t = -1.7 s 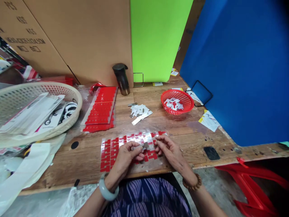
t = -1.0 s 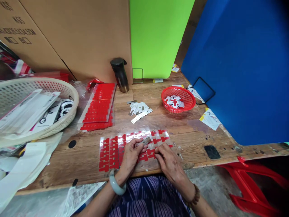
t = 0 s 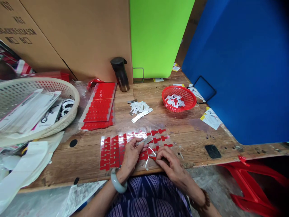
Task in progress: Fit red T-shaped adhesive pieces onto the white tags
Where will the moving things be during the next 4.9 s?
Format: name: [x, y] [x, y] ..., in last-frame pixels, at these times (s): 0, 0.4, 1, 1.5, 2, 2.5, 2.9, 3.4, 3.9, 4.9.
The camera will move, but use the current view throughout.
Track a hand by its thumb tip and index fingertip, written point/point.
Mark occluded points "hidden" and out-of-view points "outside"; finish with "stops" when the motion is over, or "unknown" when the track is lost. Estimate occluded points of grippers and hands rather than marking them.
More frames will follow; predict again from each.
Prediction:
white notched tag: [145, 141] [145, 145] [145, 151] [146, 151] [146, 151] [144, 149] stops
red T-shaped adhesive piece: [153, 158] [155, 149] [150, 150] stops
left hand: [147, 142]/[144, 140] [148, 148]/[146, 142] [150, 153]/[149, 147] [151, 153]/[150, 147] [150, 151]/[148, 146] [148, 149]/[147, 146] [148, 148]/[146, 144] [149, 150]/[146, 145] stops
right hand: [159, 159]/[160, 164] [159, 149]/[162, 151] [155, 150]/[154, 153] [155, 150]/[154, 153] [155, 150]/[154, 153] [153, 152]/[153, 154] [155, 149]/[153, 151] [154, 148]/[153, 150] [153, 148]/[152, 149] [152, 143]/[150, 145]

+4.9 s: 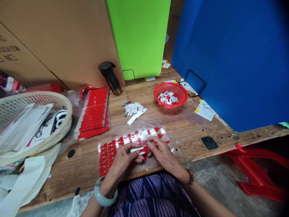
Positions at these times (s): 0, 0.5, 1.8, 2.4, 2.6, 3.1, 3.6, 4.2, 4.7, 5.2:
clear sheet of red T-shaped stickers: [135, 151] [135, 151] [144, 148] stops
white notched tag: [139, 151] [149, 128] hidden hidden hidden hidden hidden hidden hidden hidden
white notched tag: [132, 120] [132, 120] [137, 135] [136, 132] [136, 132] [136, 131] [136, 131] [139, 145] [137, 146] [136, 146]
red T-shaped adhesive piece: [145, 150] [151, 131] hidden hidden hidden hidden hidden hidden hidden hidden
red T-shaped adhesive piece: hidden hidden [145, 135] [145, 135] [145, 135] [144, 134] [144, 137] [139, 123] [141, 122] [143, 147]
left hand: [144, 151]/[142, 147] [135, 130]/[136, 129] [136, 133]/[135, 136] [138, 132]/[136, 131] [138, 132]/[136, 130] [139, 131]/[137, 129] [139, 130]/[137, 129] [141, 146]/[140, 142] [140, 147]/[139, 144] [138, 147]/[139, 142]
right hand: [148, 143]/[146, 145] [155, 125]/[157, 130] [150, 130]/[147, 129] [150, 131]/[146, 130] [150, 131]/[147, 134] [149, 131]/[148, 135] [149, 136]/[150, 141] [145, 145]/[145, 128] [147, 147]/[147, 127] [146, 145]/[150, 145]

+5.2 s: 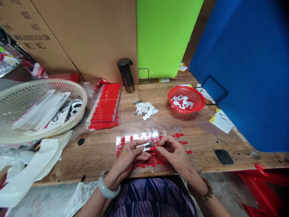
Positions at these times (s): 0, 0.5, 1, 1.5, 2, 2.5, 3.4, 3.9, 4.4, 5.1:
left hand: [147, 147]/[147, 142] [150, 148]/[149, 145] [151, 149]/[150, 146] [151, 148]/[150, 145] [153, 150]/[150, 146] [153, 149]/[149, 145] [152, 150]/[150, 147] [152, 148]/[149, 144] [154, 149]/[151, 146] [149, 141]/[146, 138]
right hand: [157, 147]/[160, 148] [156, 148]/[158, 150] [157, 149]/[158, 151] [157, 149]/[158, 150] [158, 150]/[158, 151] [158, 150]/[158, 152] [158, 148]/[157, 150] [159, 143]/[161, 136] [152, 143]/[152, 149] [152, 117]/[147, 116]

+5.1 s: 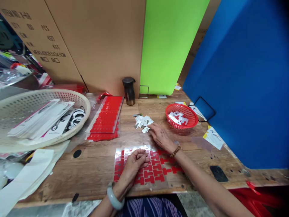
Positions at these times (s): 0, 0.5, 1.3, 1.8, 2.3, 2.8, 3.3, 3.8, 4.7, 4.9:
white notched tag: hidden [147, 127] [152, 166] [148, 159] [147, 154] [146, 152] [146, 150] [146, 151] [149, 166] [150, 166]
red T-shaped adhesive piece: hidden hidden hidden hidden [155, 156] [155, 156] [155, 157] [157, 159] [153, 165] [153, 165]
left hand: [149, 155]/[146, 152] [148, 155]/[145, 153] [155, 164]/[155, 169] [151, 161]/[150, 163] [149, 154]/[147, 154] [148, 153]/[145, 152] [149, 150]/[147, 149] [149, 155]/[147, 150] [155, 171]/[153, 162] [156, 172]/[153, 163]
right hand: [151, 130]/[147, 130] [153, 129]/[150, 132] [158, 160]/[153, 154] [164, 159]/[162, 152] [161, 157]/[157, 158] [161, 158]/[156, 155] [160, 158]/[158, 161] [162, 159]/[164, 161] [159, 164]/[159, 167] [158, 164]/[159, 167]

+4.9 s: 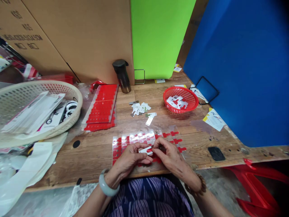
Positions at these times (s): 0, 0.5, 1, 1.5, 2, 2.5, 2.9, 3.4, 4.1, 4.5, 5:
white notched tag: [150, 120] [150, 120] [150, 120] [150, 120] [150, 120] [150, 120] [150, 120] [150, 120] [148, 126] [145, 141] [147, 150]
left hand: [151, 156]/[150, 148] [152, 152]/[151, 147] [150, 150]/[148, 145] [150, 151]/[148, 146] [150, 149]/[148, 146] [149, 150]/[147, 145] [148, 145]/[146, 141] [145, 143]/[142, 139] [141, 138]/[143, 139] [144, 144]/[144, 142] [149, 149]/[148, 149]
right hand: [155, 149]/[155, 151] [155, 149]/[154, 151] [156, 149]/[155, 152] [156, 148]/[154, 150] [155, 147]/[153, 149] [153, 141]/[151, 144] [151, 142]/[152, 145] [159, 114]/[158, 111] [155, 121]/[153, 125] [154, 144]/[150, 137] [154, 152]/[151, 148]

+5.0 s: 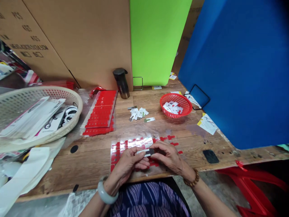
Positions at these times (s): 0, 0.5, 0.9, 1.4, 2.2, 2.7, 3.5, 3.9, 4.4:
white notched tag: [145, 153] [139, 145] [139, 145] [140, 145] [142, 146] [143, 146] [144, 151] stops
left hand: [147, 153]/[146, 153] [142, 144]/[140, 144] [142, 146]/[140, 143] [142, 146]/[141, 144] [145, 146]/[143, 144] [146, 146]/[143, 144] [146, 154]/[145, 147] [148, 155]/[147, 148] [148, 155]/[147, 148]
right hand: [152, 155]/[149, 152] [160, 153]/[158, 157] [156, 155]/[154, 154] [157, 154]/[153, 150] [157, 153]/[154, 153] [157, 152]/[154, 155] [156, 149]/[158, 151] [155, 152]/[154, 155] [155, 152]/[154, 155]

